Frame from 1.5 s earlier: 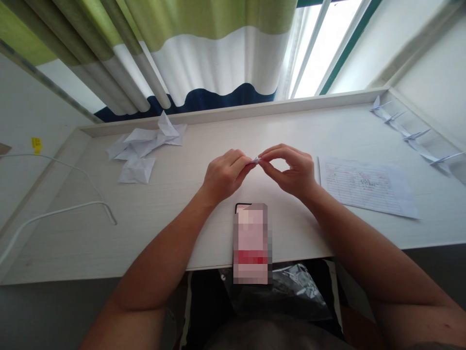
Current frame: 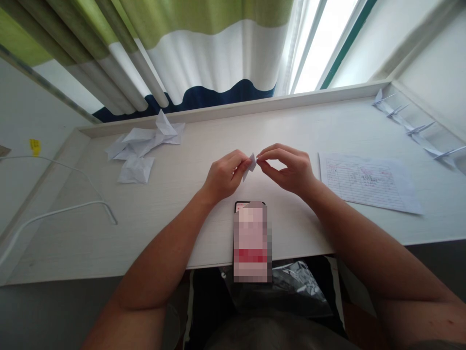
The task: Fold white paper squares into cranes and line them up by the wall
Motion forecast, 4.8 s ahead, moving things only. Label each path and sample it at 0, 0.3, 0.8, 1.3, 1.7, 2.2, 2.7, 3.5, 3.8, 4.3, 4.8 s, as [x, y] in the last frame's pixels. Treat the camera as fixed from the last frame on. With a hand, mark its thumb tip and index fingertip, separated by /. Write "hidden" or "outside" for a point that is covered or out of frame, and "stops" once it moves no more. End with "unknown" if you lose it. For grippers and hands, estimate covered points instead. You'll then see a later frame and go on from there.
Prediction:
white paper crane: [251, 163] [252, 162] [251, 163] [252, 162] [252, 161] [252, 162] [251, 160] [248, 158] [247, 159] [258, 149] [260, 154]
left hand: [250, 161]/[248, 170] [251, 162]/[248, 169] [250, 162]/[249, 169] [249, 162]/[249, 168] [250, 162]/[249, 168] [251, 162]/[250, 168] [249, 160]/[250, 166] [249, 155]/[246, 164] [249, 153]/[244, 165] [260, 170]/[247, 159] [252, 169]/[254, 160]
right hand: [260, 162]/[256, 166] [256, 162]/[255, 165] [258, 162]/[259, 164] [260, 162]/[256, 164] [255, 160]/[257, 159] [254, 161]/[258, 163] [255, 159]/[269, 154] [254, 159]/[253, 153] [245, 169]/[249, 164] [255, 154]/[261, 156] [255, 148]/[259, 159]

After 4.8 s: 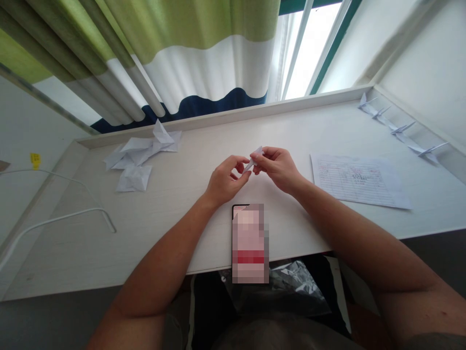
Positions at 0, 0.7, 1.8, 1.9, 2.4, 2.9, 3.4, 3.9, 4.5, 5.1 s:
left hand: [247, 173]/[249, 164] [250, 168]/[247, 168] [252, 165]/[245, 164] [252, 165]/[249, 164] [249, 170]/[249, 171] [251, 169]/[244, 169] [257, 169]/[250, 168] [251, 162]/[245, 163] [251, 164]/[245, 158] [248, 164]/[244, 164]
right hand: [248, 154]/[253, 163] [248, 158]/[253, 168] [251, 156]/[250, 157] [252, 155]/[250, 150] [250, 158]/[253, 158] [252, 160]/[254, 159] [250, 162]/[255, 158] [251, 157]/[256, 155] [250, 158]/[254, 157] [249, 167]/[249, 162]

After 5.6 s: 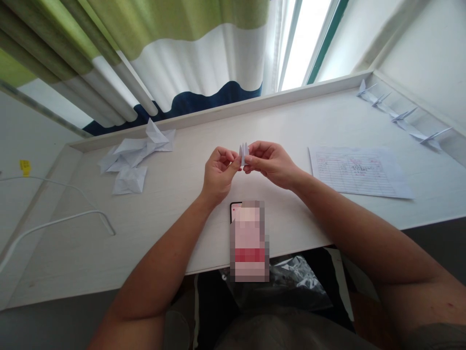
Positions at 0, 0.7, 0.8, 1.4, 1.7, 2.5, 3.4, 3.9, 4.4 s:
left hand: [245, 159]/[231, 162] [247, 157]/[243, 154] [246, 156]/[241, 154] [246, 155]/[239, 157] [238, 150]/[239, 160] [248, 159]/[233, 157] [242, 159]/[236, 156] [247, 159]/[241, 158] [247, 159]/[243, 154]
right hand: [244, 159]/[246, 157] [244, 156]/[251, 155] [244, 155]/[250, 155] [241, 159]/[242, 154] [242, 156]/[247, 151] [243, 155]/[249, 152] [241, 160]/[242, 164] [241, 162]/[242, 147] [238, 161]/[243, 160]

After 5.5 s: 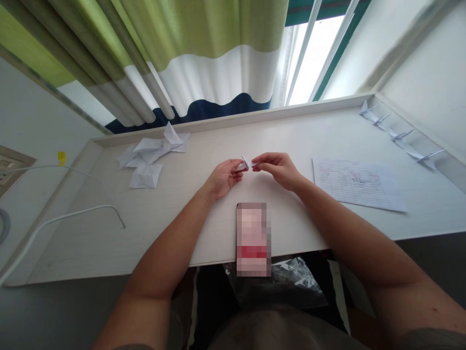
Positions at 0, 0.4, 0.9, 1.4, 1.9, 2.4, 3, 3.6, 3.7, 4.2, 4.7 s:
white paper crane: [243, 165] [258, 148] [440, 165] outside outside outside hidden hidden hidden [460, 181] [460, 181]
creased white paper square: [146, 176] [146, 176] [146, 176] [146, 176] [146, 176] [146, 176] [146, 176] [148, 175] [152, 173] [245, 149] [252, 154]
left hand: [242, 161]/[242, 163] [256, 160]/[248, 149] [406, 185]/[404, 160] [436, 197]/[450, 185] [438, 187]/[456, 178] [446, 187]/[464, 180] [149, 186]/[150, 174] [154, 201]/[157, 187] [161, 197]/[163, 180] [238, 158]/[226, 144] [244, 157]/[242, 159]
right hand: [254, 166]/[252, 163] [263, 162]/[259, 155] [431, 173]/[425, 176] outside/[465, 192] outside [465, 201]/outside [198, 182]/[191, 177] [155, 181]/[151, 173] [156, 179]/[155, 171] [244, 145]/[244, 156] [257, 150]/[256, 159]

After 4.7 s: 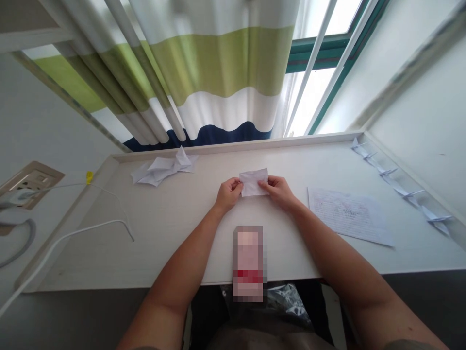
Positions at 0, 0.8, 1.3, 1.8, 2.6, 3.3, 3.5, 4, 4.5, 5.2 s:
creased white paper square: [253, 183] [254, 187] [252, 193] [253, 184] stops
left hand: [246, 183]/[245, 185] [250, 187]/[241, 184] [256, 191]/[248, 189] [247, 182]/[243, 177] [250, 185]/[244, 173] [242, 193]/[248, 182] [248, 192]/[248, 185] [248, 185]/[245, 189] [249, 193]/[241, 182] [260, 198]/[253, 191]
right hand: [258, 181]/[257, 186] [257, 187]/[256, 179] [253, 190]/[255, 190] [255, 192]/[253, 172] [261, 183]/[263, 180] [262, 191]/[259, 181] [260, 189]/[260, 185] [262, 182]/[264, 182] [259, 185]/[263, 180] [252, 189]/[256, 193]

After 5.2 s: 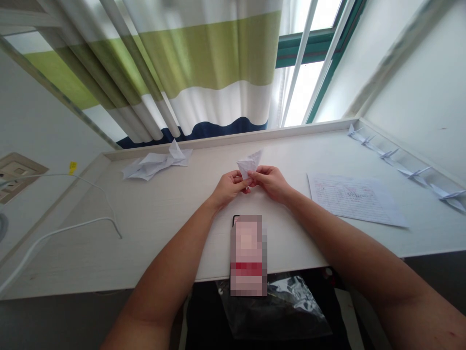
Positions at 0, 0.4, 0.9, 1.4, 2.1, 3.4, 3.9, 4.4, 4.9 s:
creased white paper square: [249, 166] [253, 169] [257, 159] [256, 160] [259, 157] [249, 164] [250, 168] [252, 174] [254, 176]
left hand: [256, 181]/[249, 178] [257, 181]/[251, 182] [257, 181]/[254, 185] [256, 181]/[249, 182] [252, 176]/[244, 175] [257, 175]/[253, 180] [258, 178]/[253, 186] [247, 167]/[250, 181] [248, 169]/[246, 178]
right hand: [247, 171]/[253, 179] [264, 153]/[265, 166] [257, 161]/[261, 172] [255, 162]/[256, 172] [257, 161]/[257, 167] [255, 160]/[256, 169] [267, 151]/[265, 150] [261, 157]/[257, 169] [259, 173]/[255, 157]

